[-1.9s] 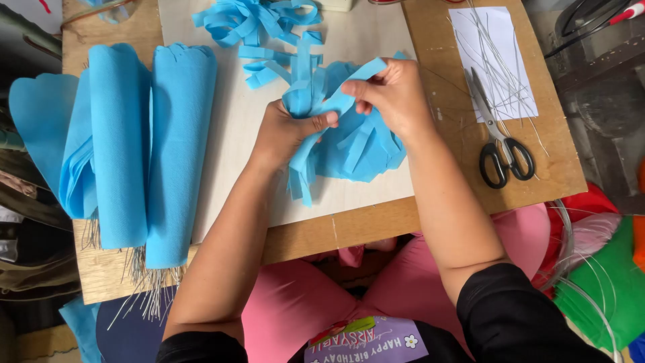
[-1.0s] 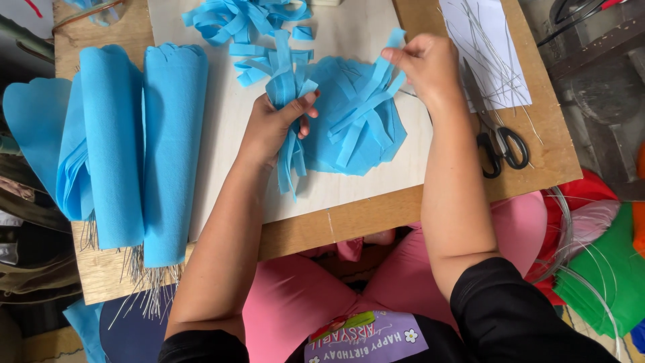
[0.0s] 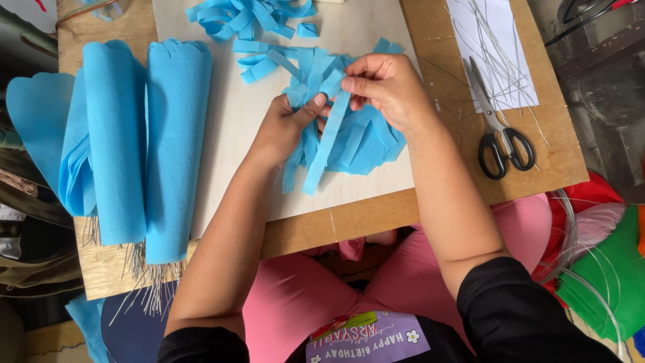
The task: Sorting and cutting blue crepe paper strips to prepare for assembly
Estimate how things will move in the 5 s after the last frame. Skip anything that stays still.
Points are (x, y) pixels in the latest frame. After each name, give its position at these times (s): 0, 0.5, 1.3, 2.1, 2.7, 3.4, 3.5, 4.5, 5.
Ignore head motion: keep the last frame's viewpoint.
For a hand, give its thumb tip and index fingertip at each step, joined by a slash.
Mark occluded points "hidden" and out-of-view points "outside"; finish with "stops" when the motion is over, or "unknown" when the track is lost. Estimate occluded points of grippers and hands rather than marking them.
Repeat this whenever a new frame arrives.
left hand: (322, 97)/(332, 110) (312, 90)/(306, 120) (325, 96)/(334, 125) (335, 106)/(330, 135) (318, 94)/(327, 103) (338, 104)/(342, 117) (331, 95)/(341, 100) (324, 97)/(338, 108) (306, 82)/(336, 102)
right hand: (341, 85)/(343, 79) (415, 41)/(417, 38) (349, 80)/(362, 81) (362, 60)/(355, 68) (393, 37)/(397, 56) (342, 75)/(344, 86) (343, 75)/(352, 78) (420, 38)/(432, 32) (397, 64)/(406, 53)

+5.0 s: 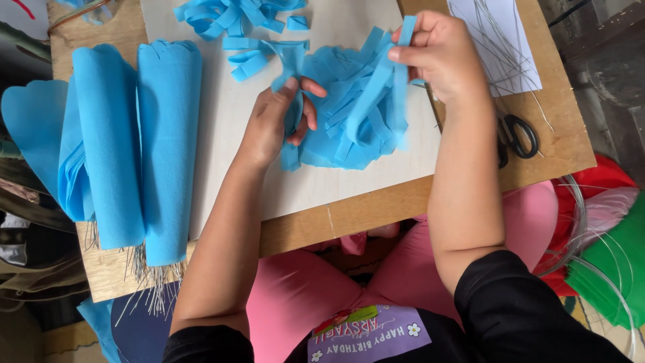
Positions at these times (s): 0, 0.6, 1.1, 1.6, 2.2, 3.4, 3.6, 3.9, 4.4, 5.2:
bunch of blue paper strips: (290, 91) (316, 103) (303, 97) (272, 77) (296, 83) (404, 49) (403, 56) (399, 56) (400, 44) (415, 37)
left hand: (291, 78)/(325, 97) (319, 100)/(337, 111) (321, 100)/(323, 105) (273, 73)/(297, 69) (296, 81)/(328, 88) (265, 68)/(293, 82) (210, 64)/(234, 61) (205, 68)/(201, 54) (230, 66)/(232, 59) (236, 66)/(240, 60)
right hand: (388, 54)/(398, 41) (332, 84)/(343, 86) (346, 69)/(369, 59) (429, 21)/(442, 14) (356, 47)/(354, 84) (419, 5)/outside (402, 33)/(402, 34) (394, 32)/(418, 38) (407, 20)/(417, 18) (418, 18)/(427, 19)

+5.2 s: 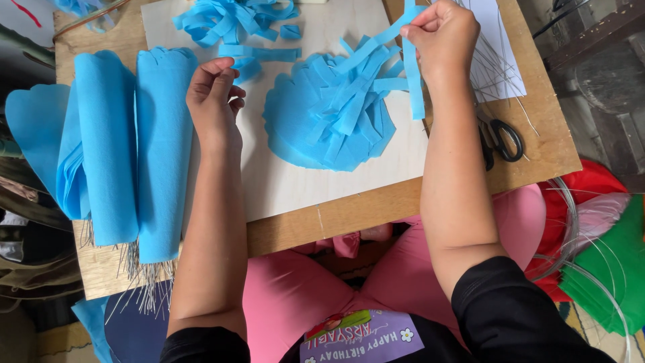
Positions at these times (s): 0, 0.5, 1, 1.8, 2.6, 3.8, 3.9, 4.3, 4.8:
bunch of blue paper strips: (398, 45) (356, 76) (356, 76) (404, 80) (387, 79) stops
short blue paper strip: hidden hidden hidden hidden hidden hidden (292, 51) (292, 51) (315, 45)
left hand: (228, 71)/(232, 65) (235, 73)/(237, 67) (254, 80)/(257, 73) (283, 88)/(282, 84) (231, 72)/(230, 63) outside outside (253, 27)/(260, 36) outside/(326, 9)
right hand: (403, 27)/(411, 28) (363, 124)/(353, 116) (338, 128)/(334, 129) (431, 40)/(452, 34) unknown

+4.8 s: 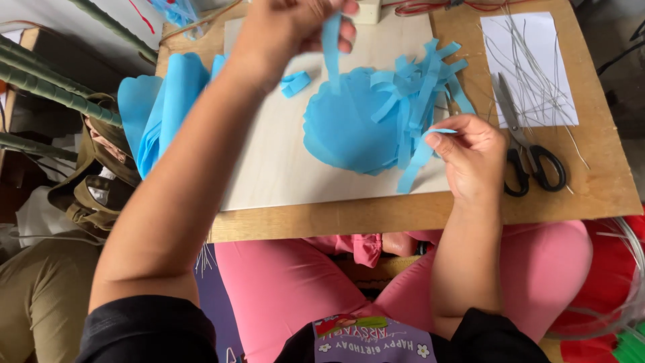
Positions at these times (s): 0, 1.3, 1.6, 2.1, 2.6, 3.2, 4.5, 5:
short blue paper strip: (420, 154) (400, 180) (405, 172) (402, 161) (415, 151) (417, 149) (400, 138) (398, 138)
short blue paper strip: (332, 48) (394, 192) (400, 177) (397, 167) (409, 157) (411, 156) (360, 144) (349, 140)
left hand: (333, 8)/(344, 19) (383, 216)/(413, 195) (378, 213)/(405, 207) (371, 208)/(382, 200) (376, 200)/(381, 207) (383, 203)/(377, 209) (336, 161)/(341, 165) (331, 150)/(337, 155)
right hand: (427, 136)/(436, 128) (409, 150)/(424, 133) (422, 145)/(436, 130) (428, 113)/(442, 110) (442, 113)/(461, 116) (438, 118)/(461, 107) (432, 100)/(455, 94) (504, 178)/(521, 154)

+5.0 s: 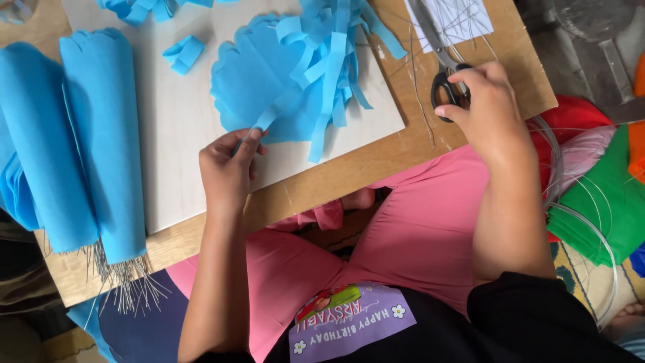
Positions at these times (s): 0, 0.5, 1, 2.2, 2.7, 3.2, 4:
black-handled scissors: (446, 63) (453, 63) (475, 58) (528, 54) (388, 175) (345, 166) (330, 152)
left hand: (256, 130)/(266, 133) (256, 131)/(265, 134) (254, 131)/(264, 134) (407, 88)/(409, 92) (313, 88)/(315, 92) (310, 120)/(303, 115) (311, 123)/(305, 124)
right hand: (443, 109)/(454, 79) (465, 108)/(464, 64) (545, 62)/(458, 81) (643, 64)/(492, 66) (439, 247)/(380, 187) (370, 242)/(344, 177) (338, 224)/(329, 158)

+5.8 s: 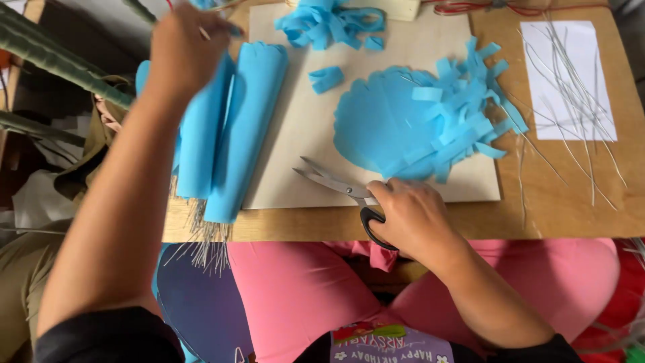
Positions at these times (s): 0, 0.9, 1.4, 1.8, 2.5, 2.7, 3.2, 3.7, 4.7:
black-handled scissors: (355, 192) (329, 172) (334, 182) stops
long blue paper strip: hidden hidden (366, 84) (396, 205) (406, 175) (395, 205) (410, 237) (383, 216) (382, 215)
left hand: (234, 54)/(251, 48) (315, 10)/outside (364, 93)/(368, 87) (350, 166)/(367, 172) (262, 175)/(272, 166) (244, 201)/(263, 219) (403, 244)/(410, 212) (358, 185)/(364, 190) (372, 172)/(376, 170)
right hand: (377, 218)/(375, 194) (351, 187)/(346, 160) (392, 176)/(399, 158) (440, 192)/(446, 184) (552, 172)/(561, 170) (566, 174)/(572, 172) (416, 226)/(416, 216) (435, 122)/(461, 102) (586, 148)/(563, 157)

